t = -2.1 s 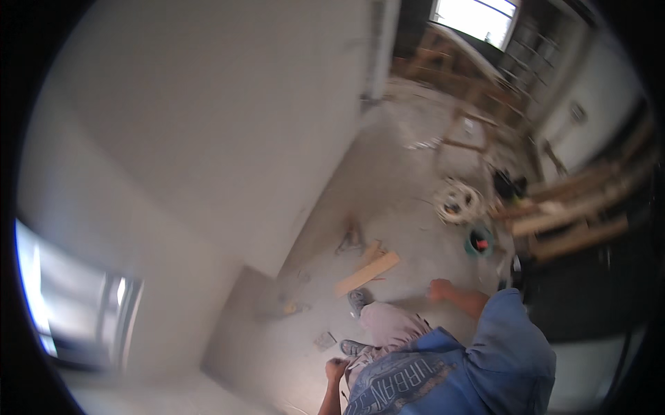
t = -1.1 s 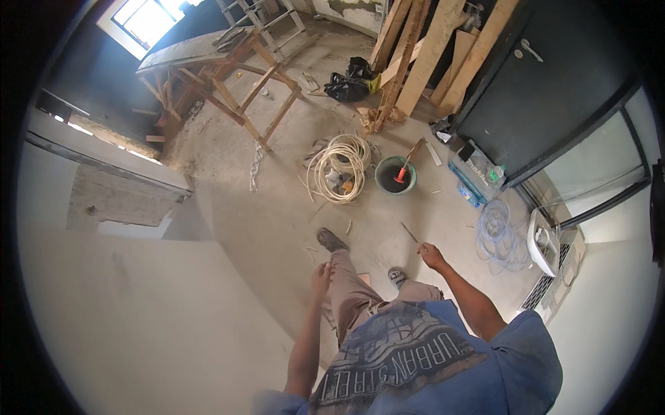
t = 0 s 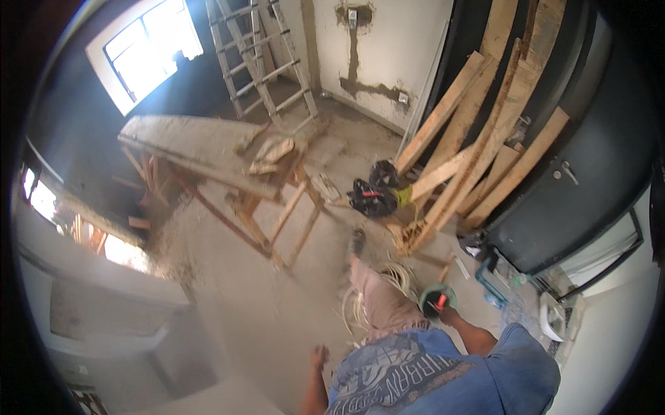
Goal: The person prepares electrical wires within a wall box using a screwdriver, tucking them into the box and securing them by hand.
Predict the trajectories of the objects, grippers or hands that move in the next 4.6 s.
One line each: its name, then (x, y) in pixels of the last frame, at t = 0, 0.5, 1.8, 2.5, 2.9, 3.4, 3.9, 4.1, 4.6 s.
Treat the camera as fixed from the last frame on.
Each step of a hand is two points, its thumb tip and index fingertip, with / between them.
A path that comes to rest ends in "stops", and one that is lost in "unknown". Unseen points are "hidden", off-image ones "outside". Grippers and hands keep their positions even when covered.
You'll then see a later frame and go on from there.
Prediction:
long thin metal screwdriver: (441, 306) (397, 199) (380, 100) (287, 51) (278, 37) (268, 34) (265, 32) (256, 35) (254, 25)
left hand: (323, 344)/(320, 344) (313, 240)/(307, 245) (308, 89)/(308, 93) (277, 52)/(282, 54) (267, 39)/(268, 41) (262, 12)/(262, 15) stops
right hand: (439, 315)/(442, 316) (398, 203)/(399, 207) (378, 99)/(379, 104) (287, 50)/(288, 53) (277, 34)/(276, 37) (268, 33)/(268, 36) (263, 31)/(264, 34) (255, 34)/(257, 36) (252, 25)/(255, 26)

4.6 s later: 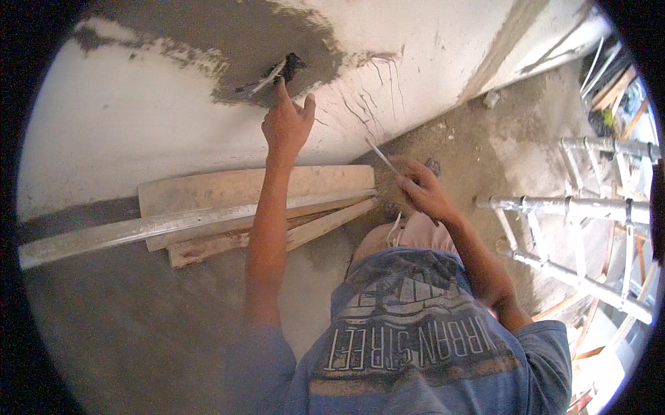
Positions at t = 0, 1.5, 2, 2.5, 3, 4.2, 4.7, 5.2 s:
long thin metal screwdriver: (396, 171) (301, 113) (307, 94) (307, 98) (302, 99) (287, 128) (283, 127) (281, 129)
left hand: (309, 97)/(291, 91) (296, 173)/(308, 181) (294, 179)/(309, 186) (293, 182)/(305, 188) (315, 191)/(323, 196) (275, 114)/(284, 113) stops
right hand: (400, 180)/(392, 165) (302, 115)/(297, 94) (301, 105)/(299, 94) (305, 107)/(296, 91) (304, 106)/(291, 89) (290, 123)/(286, 111) (284, 126)/(282, 112) (285, 126)/(282, 110)

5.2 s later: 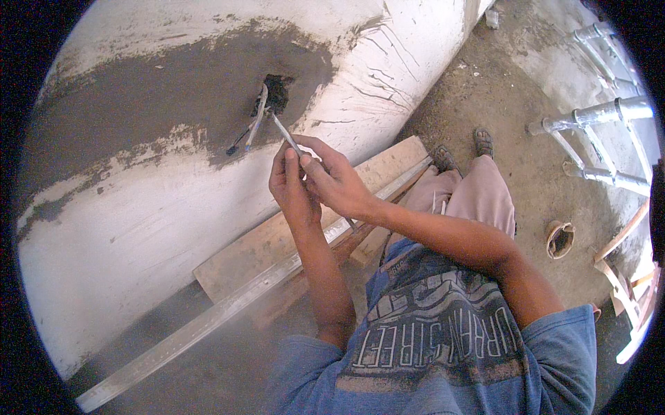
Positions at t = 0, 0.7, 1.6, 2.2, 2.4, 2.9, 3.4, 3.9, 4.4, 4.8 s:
long thin metal screwdriver: (304, 160) (344, 139) (335, 123) (316, 108) (355, 132) (341, 128) (317, 120) (344, 129) (323, 114) (333, 120)
left hand: (291, 152)/(296, 141) (326, 125)/(326, 114) (319, 109)/(323, 98) (309, 102)/(318, 98) (340, 118)/(349, 114) (318, 111)/(332, 106) (303, 107)/(320, 111) (323, 115)/(340, 107) (307, 101)/(325, 98) (311, 101)/(328, 97)
right hand: (306, 156)/(295, 140) (354, 151)/(342, 134) (343, 137)/(331, 114) (343, 121)/(347, 118) (369, 144)/(371, 142) (353, 139)/(344, 137) (325, 131)/(317, 140) (361, 141)/(353, 148) (329, 127)/(321, 136) (338, 128)/(330, 142)

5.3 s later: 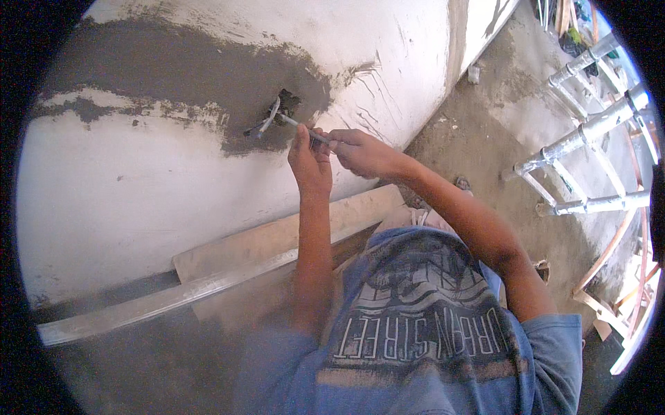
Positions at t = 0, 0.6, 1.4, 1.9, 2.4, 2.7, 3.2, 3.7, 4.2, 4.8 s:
long thin metal screwdriver: (317, 136) (328, 124) (330, 142) (336, 139) (328, 123) (335, 116) (325, 127) (327, 134) (331, 127) (338, 132)
left hand: (300, 126)/(310, 126) (314, 113)/(329, 113) (314, 126)/(332, 130) (319, 124)/(338, 127) (317, 117)/(336, 119) (318, 112)/(332, 112) (305, 115)/(321, 116) (313, 121)/(327, 124) (311, 118)/(329, 116) (320, 124)/(340, 125)
right hand: (335, 138)/(326, 141) (337, 128)/(329, 134) (336, 146)/(327, 146) (344, 143)/(334, 148) (334, 130)/(325, 137) (343, 128)/(341, 128) (328, 128)/(325, 146) (339, 142)/(331, 137) (339, 136)/(333, 146) (353, 138)/(342, 138)

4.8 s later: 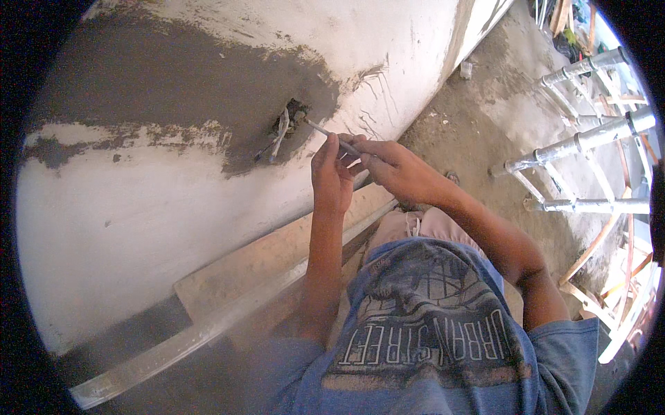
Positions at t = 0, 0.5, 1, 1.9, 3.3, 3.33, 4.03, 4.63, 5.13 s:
long thin metal screwdriver: (348, 148) (334, 148) (365, 165) (537, 194) (545, 222) (545, 222) (537, 216) (536, 213) (532, 216)
left hand: (328, 138)/(349, 139) (309, 134)/(325, 135) (337, 151)/(356, 151) (324, 106)/(301, 100) (301, 103)/(300, 100) (302, 104)/(300, 100) (293, 128)/(289, 118) (311, 122)/(294, 127) (324, 110)/(299, 113)
right hand: (368, 158)/(353, 155) (344, 149)/(332, 140) (393, 178)/(374, 160) (563, 191)/(553, 197) (560, 212)/(554, 221) (560, 212)/(554, 220) (552, 207)/(546, 216) (549, 203)/(544, 213) (545, 206)/(540, 217)

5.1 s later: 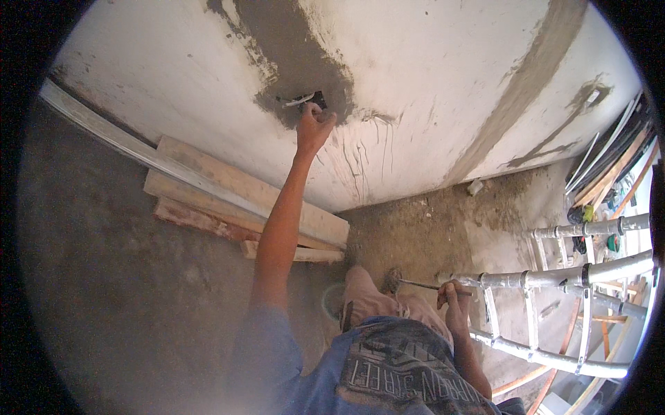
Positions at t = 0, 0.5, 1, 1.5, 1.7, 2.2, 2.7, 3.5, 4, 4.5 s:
long thin metal screwdriver: (434, 287) (443, 289) (443, 285) (442, 283) (442, 282) (418, 243) (333, 144) (330, 135) (329, 127) (310, 139)
left hand: (336, 117)/(322, 109) (333, 119)/(317, 106) (335, 118)/(321, 107) (337, 116)/(325, 108) (337, 115)/(325, 106) (340, 141)/(342, 160) (326, 126)/(339, 130) (325, 122)/(334, 122) (319, 114)/(329, 114) (306, 122)/(316, 123)
right hand: (451, 284)/(443, 294) (460, 285)/(451, 294) (460, 281)/(450, 290) (457, 278)/(450, 286) (457, 277)/(449, 285) (422, 262)/(421, 265) (331, 161)/(334, 143) (329, 144)/(332, 131) (329, 135)/(330, 126) (310, 144)/(309, 139)

